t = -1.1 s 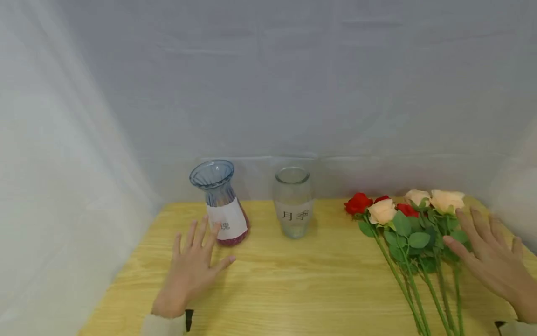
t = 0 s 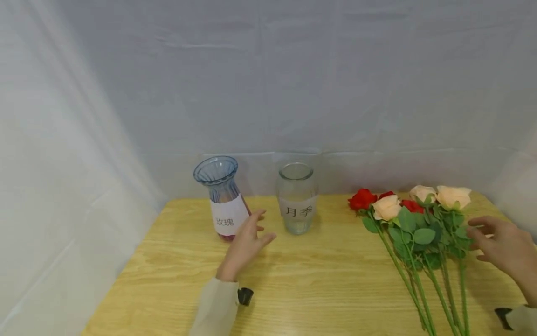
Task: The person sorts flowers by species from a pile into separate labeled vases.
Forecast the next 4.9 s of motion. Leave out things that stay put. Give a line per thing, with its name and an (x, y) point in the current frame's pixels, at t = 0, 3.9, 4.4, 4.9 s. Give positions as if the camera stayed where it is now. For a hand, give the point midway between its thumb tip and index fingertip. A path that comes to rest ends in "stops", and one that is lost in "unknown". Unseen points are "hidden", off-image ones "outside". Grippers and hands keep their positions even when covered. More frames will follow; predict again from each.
peach rose with leafy stem: (457, 228) hidden (471, 210) (478, 193)
left hand: (264, 219) (283, 213) stops

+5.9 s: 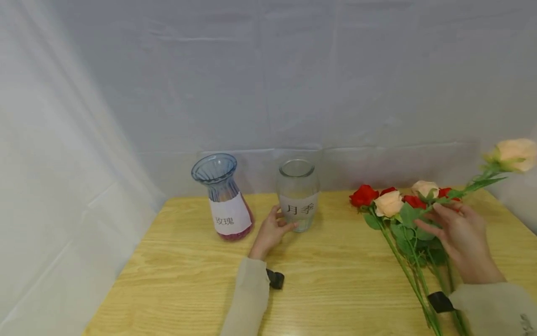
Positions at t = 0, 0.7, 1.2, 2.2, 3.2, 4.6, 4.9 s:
peach rose with leafy stem: (485, 178) (471, 170) (459, 164) (443, 151) (398, 139) (315, 146) (315, 146)
right hand: (425, 203) (409, 189) (395, 175) (374, 156) (337, 153) (333, 175) (360, 182)

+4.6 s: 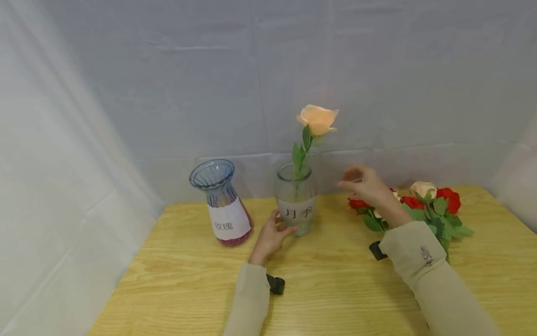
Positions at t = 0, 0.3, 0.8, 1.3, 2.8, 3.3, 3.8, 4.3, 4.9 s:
peach rose with leafy stem: (397, 201) (397, 201) (397, 201) (397, 201) (397, 201) (397, 201) (397, 201) (405, 232) (406, 223)
right hand: (331, 178) (358, 184) (374, 193) (384, 199) (415, 243) (410, 258) (408, 265) (407, 267) (407, 252)

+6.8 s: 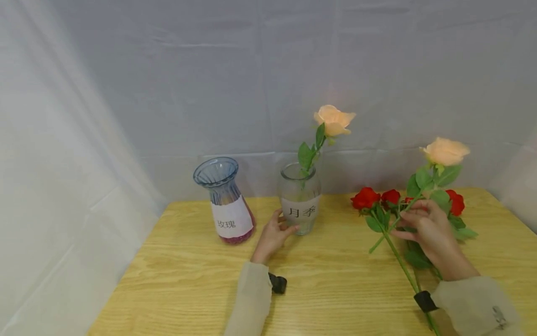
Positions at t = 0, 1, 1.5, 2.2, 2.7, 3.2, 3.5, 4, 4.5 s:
peach rose with leafy stem: (429, 186) (427, 171) (420, 165) (414, 155) (410, 149) (392, 144) (383, 139) (338, 135) hidden
right hand: (391, 207) (385, 186) (378, 179) (369, 168) (362, 161) (346, 158) (336, 157) (311, 165) unknown

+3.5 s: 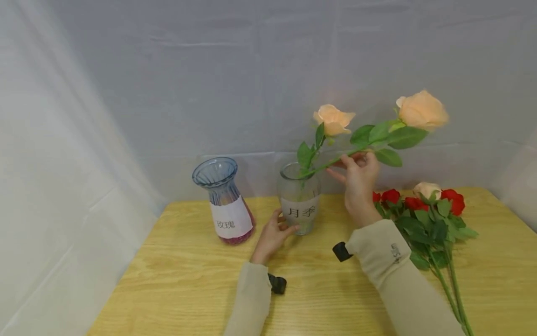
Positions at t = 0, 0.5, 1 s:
peach rose with leafy stem: (383, 139) (338, 135) hidden
right hand: (336, 157) (310, 164) unknown

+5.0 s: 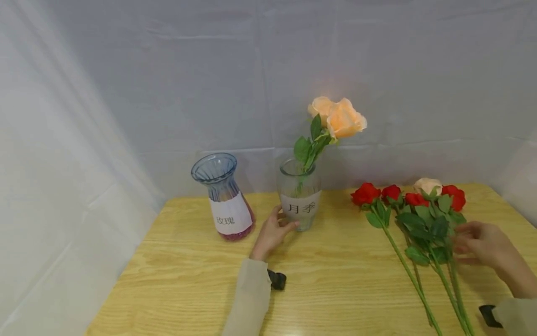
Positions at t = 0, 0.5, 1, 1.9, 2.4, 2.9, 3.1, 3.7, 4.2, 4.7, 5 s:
pale peach rose with dark stem: (437, 211) (437, 211) (449, 200) (455, 193) (450, 185) (458, 171) (461, 168) (462, 159) (452, 149) (451, 143) (450, 142)

